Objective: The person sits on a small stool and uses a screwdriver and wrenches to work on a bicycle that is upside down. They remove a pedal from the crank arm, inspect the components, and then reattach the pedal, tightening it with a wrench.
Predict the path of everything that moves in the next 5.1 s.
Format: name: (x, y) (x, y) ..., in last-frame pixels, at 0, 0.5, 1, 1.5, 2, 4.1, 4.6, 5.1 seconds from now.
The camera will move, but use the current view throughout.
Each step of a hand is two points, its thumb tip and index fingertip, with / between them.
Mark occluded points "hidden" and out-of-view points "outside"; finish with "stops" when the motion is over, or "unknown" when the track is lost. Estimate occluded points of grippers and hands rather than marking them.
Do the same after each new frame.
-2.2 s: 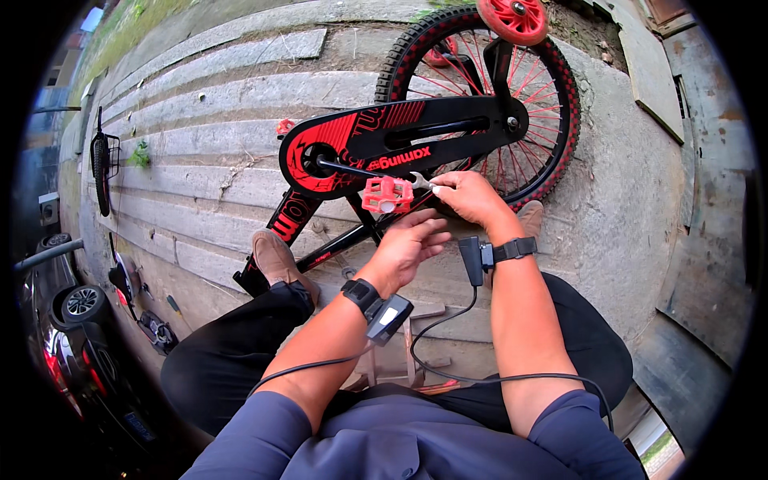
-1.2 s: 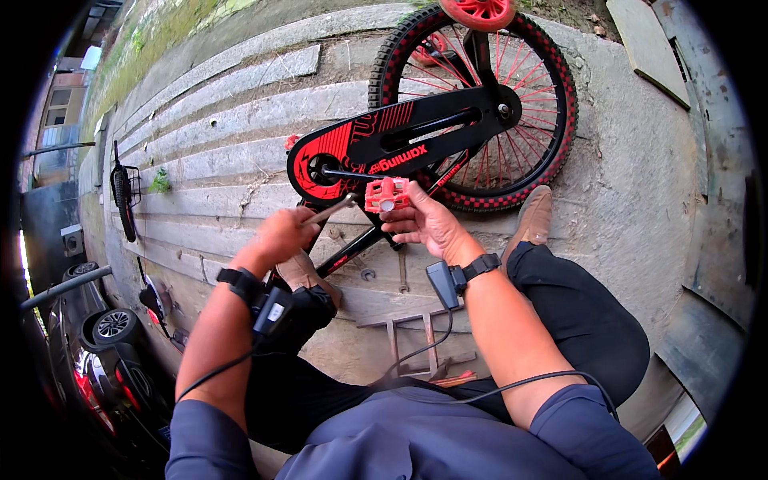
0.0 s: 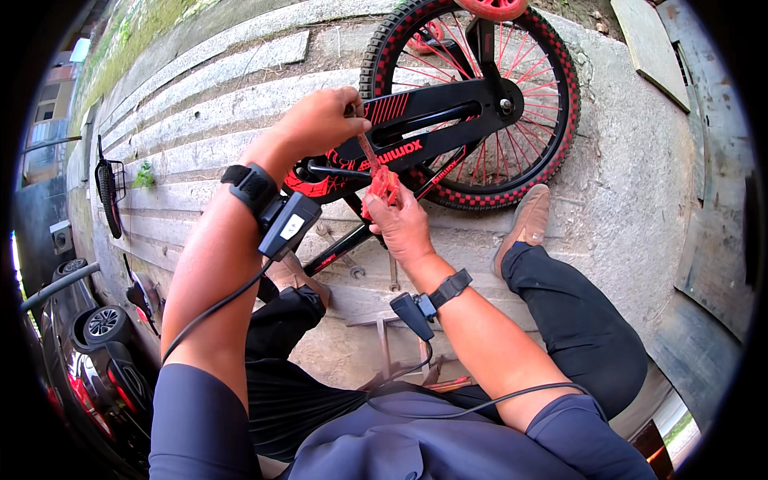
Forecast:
metal combination wrench: (365, 142) (401, 121) (390, 128) (341, 191) hidden (383, 138) (351, 150) (333, 165)
left hand: (364, 123)/(352, 117) (416, 114)/(409, 94) (403, 116)/(398, 92) (317, 190)/(320, 197) (420, 229)/(430, 228) (373, 186)/(363, 184) (387, 184)/(353, 175) (367, 178)/(349, 171)
right hand: (367, 195)/(374, 181) (365, 198)/(372, 187) (362, 199)/(377, 187) (372, 193)/(383, 178) (368, 197)/(382, 174) (380, 116)/(388, 107) (384, 176)/(361, 147) (386, 211)/(365, 172)

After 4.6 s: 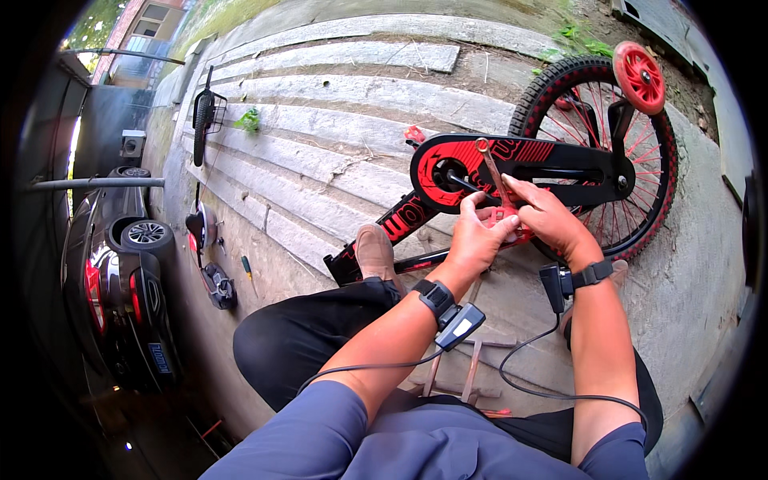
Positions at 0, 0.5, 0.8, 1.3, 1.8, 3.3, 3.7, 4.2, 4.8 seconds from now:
metal combination wrench: (494, 175) (472, 182) (475, 187) (470, 221) hidden hidden hidden hidden (533, 171)
left hand: (514, 217)/(482, 197) (501, 205)/(482, 192) (464, 203)/(463, 172) (458, 227)/(455, 223) (533, 258)/(539, 252) (581, 269)/(548, 259) (550, 271)/(534, 260) (555, 255)/(547, 246) (549, 170)/(550, 154)
right hand: (516, 209)/(503, 176) (504, 240)/(499, 200) (504, 239)/(500, 207) (500, 238)/(499, 205) (493, 238)/(503, 202) (484, 248)/(492, 216) (483, 251)/(489, 220) (481, 239)/(486, 210) (480, 237)/(489, 205)

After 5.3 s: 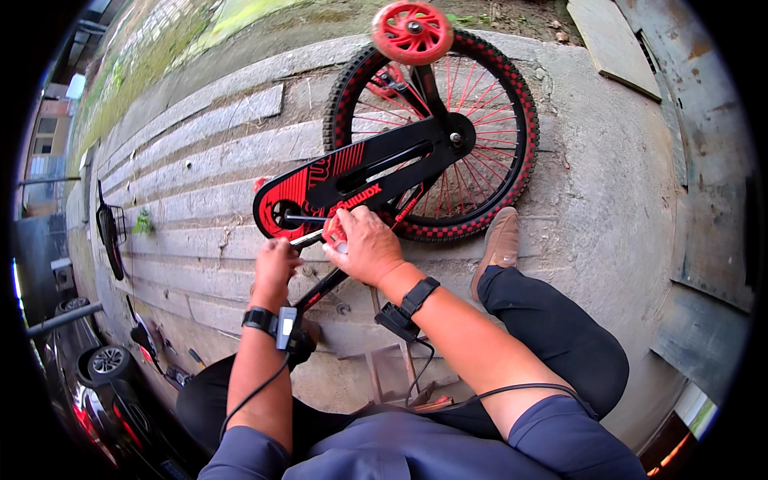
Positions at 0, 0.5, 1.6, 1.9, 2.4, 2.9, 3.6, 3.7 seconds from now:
metal combination wrench: (305, 240) (376, 249) (375, 194) (352, 177) (336, 183) (330, 191) (351, 263) (365, 265)
red bicycle pedal: (336, 233) (350, 235) (342, 233) (352, 231) (346, 241) (344, 247) (351, 238) (353, 237)
left hand: (286, 237)/(291, 242) (385, 267)/(400, 268) (356, 235)/(324, 218) (361, 244)/(342, 217) (351, 246)/(348, 233) (326, 169)/(321, 147) (345, 270)/(356, 273) (357, 270)/(369, 272)
right hand: (330, 247)/(343, 212) (356, 269)/(366, 213) (388, 171)/(392, 171) (338, 179)/(342, 179) (331, 213)/(347, 184) (342, 220)/(342, 191) (361, 220)/(351, 208) (368, 215)/(356, 207)

